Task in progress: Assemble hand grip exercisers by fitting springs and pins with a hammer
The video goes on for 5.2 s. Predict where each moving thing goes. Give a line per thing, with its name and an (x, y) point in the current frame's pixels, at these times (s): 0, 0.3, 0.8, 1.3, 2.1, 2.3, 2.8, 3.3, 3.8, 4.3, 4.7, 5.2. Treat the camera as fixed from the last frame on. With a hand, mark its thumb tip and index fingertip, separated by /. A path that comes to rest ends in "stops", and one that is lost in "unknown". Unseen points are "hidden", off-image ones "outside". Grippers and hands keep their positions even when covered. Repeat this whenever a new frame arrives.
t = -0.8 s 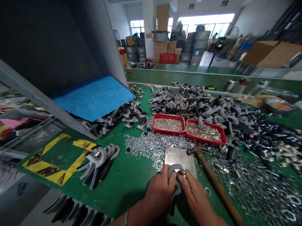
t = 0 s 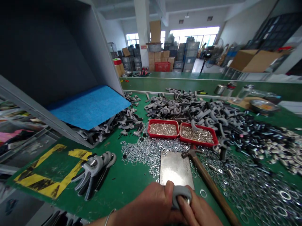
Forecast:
gray and black hand grip exerciser: (179, 202) (178, 181) (176, 173) (176, 173) (176, 172) (177, 173) (177, 173) (179, 174) (178, 172) (179, 172) (179, 172) (177, 173)
wooden-handled hammer: (206, 179) (206, 179) (206, 179) (206, 179) (206, 179) (206, 179) (204, 173) (201, 168) (199, 164) (211, 171) (204, 174) (200, 180)
left hand: (187, 218)/(175, 198) (185, 183)/(175, 169) (192, 133)/(189, 133) (189, 132)/(188, 132) (170, 159)/(170, 159) (176, 165)/(175, 167) (178, 165)/(176, 167) (179, 169)/(178, 170) (187, 186)/(181, 170) (182, 182)/(181, 168) (180, 181)/(181, 169) (178, 181)/(171, 159)
right hand: (182, 204)/(175, 194) (182, 172)/(179, 174) (196, 132)/(196, 133) (199, 127)/(199, 127) (187, 161)/(186, 164) (187, 160)/(188, 165) (185, 159)/(186, 161) (185, 160)/(183, 160) (198, 167)/(200, 167) (205, 172)/(203, 174) (199, 172)/(198, 175) (193, 174)/(193, 177)

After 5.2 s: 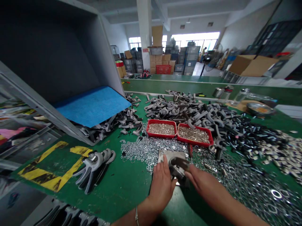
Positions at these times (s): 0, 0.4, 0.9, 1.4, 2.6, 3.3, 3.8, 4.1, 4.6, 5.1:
gray and black hand grip exerciser: (173, 171) (175, 169) (170, 171) (170, 171) (171, 169) (170, 170) (168, 168) (168, 169) (167, 166) (167, 166)
wooden-handled hammer: (190, 172) (214, 179) (217, 182) (219, 186) stops
red-handled awl: (191, 153) (191, 153) (189, 153) (192, 152) (181, 153) (179, 159) (175, 150) (186, 154) hidden hidden
left hand: (173, 178)/(167, 157) (175, 172)/(166, 153) (162, 169)/(164, 161) (167, 173)/(168, 161) (167, 172)/(167, 161) (165, 175)/(165, 161) (165, 172)/(167, 163) (165, 171)/(165, 159) (159, 129)/(157, 127) (157, 127)/(157, 127)
right hand: (187, 171)/(187, 174) (209, 174)/(208, 182) (186, 149)/(190, 150) (189, 152)/(189, 152) (179, 152)/(178, 157) (175, 159)/(177, 159) (175, 148)/(173, 151) (187, 152)/(189, 152) (166, 131)/(166, 132) (164, 130)/(165, 130)

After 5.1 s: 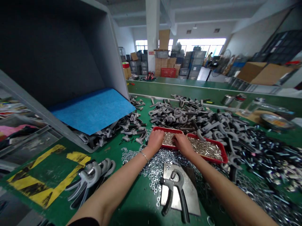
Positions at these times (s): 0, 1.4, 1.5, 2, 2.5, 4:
left hand: (163, 135)/(163, 136) (173, 186)/(173, 185) (172, 185)/(171, 185) (172, 183)/(171, 184) (176, 187)/(174, 186) (172, 165)/(173, 167)
right hand: (170, 140)/(172, 139) (179, 187)/(178, 188) (177, 186)/(176, 187) (175, 185)/(174, 187) (185, 197)/(176, 187) (234, 219)/(227, 202)

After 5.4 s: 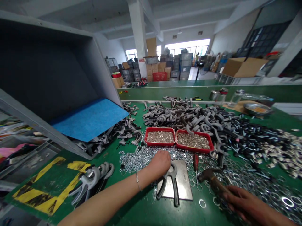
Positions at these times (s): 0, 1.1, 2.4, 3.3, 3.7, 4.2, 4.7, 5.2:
wooden-handled hammer: (224, 190) (185, 168) (197, 192) stops
red-handled awl: (196, 165) (196, 165) (196, 158) (178, 162) (178, 163) (170, 163) (170, 156) (179, 167)
left hand: (171, 164)/(169, 160) (170, 182)/(172, 172) (154, 137)/(155, 138) (176, 194)/(179, 193) (176, 195)/(179, 193) (176, 195)/(180, 194) (177, 194)/(180, 192) (170, 195)/(172, 195)
right hand: (223, 190)/(222, 195) (187, 172)/(186, 177) (197, 152)/(200, 154) (176, 161)/(178, 161) (175, 163)/(177, 162) (166, 163)/(169, 162) (166, 157)/(169, 158) (175, 166)/(177, 164)

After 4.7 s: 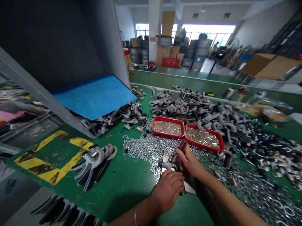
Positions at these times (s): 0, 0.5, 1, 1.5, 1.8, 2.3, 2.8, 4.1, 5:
wooden-handled hammer: (207, 197) (207, 197) (207, 197) (207, 197) (207, 197) (207, 197) (206, 190) (189, 176) hidden
red-handled awl: (179, 151) (187, 162) (188, 162) (179, 157) (180, 157) (198, 149) (199, 154) stops
left hand: (183, 188)/(185, 187) (176, 188)/(177, 188) (170, 185)/(174, 183) (170, 187)/(175, 184) (169, 186)/(174, 183) (168, 176)/(170, 178) (173, 164)/(172, 165) (164, 183)/(165, 176) (167, 188)/(164, 184)
right hand: (176, 151)/(178, 152) (185, 161)/(185, 159) (184, 162)/(184, 161) (173, 162)/(175, 160) (174, 162)/(175, 160) (199, 156)/(199, 155) (207, 174)/(204, 170) (194, 184)/(192, 184) unknown

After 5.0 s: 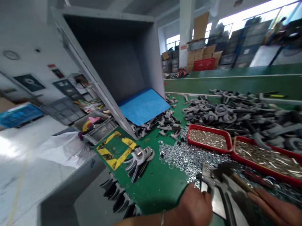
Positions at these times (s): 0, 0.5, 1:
gray and black hand grip exerciser: (216, 190) (135, 166) (132, 160)
left hand: (209, 211)/(204, 204) (131, 176)/(135, 166) (135, 163)/(135, 160)

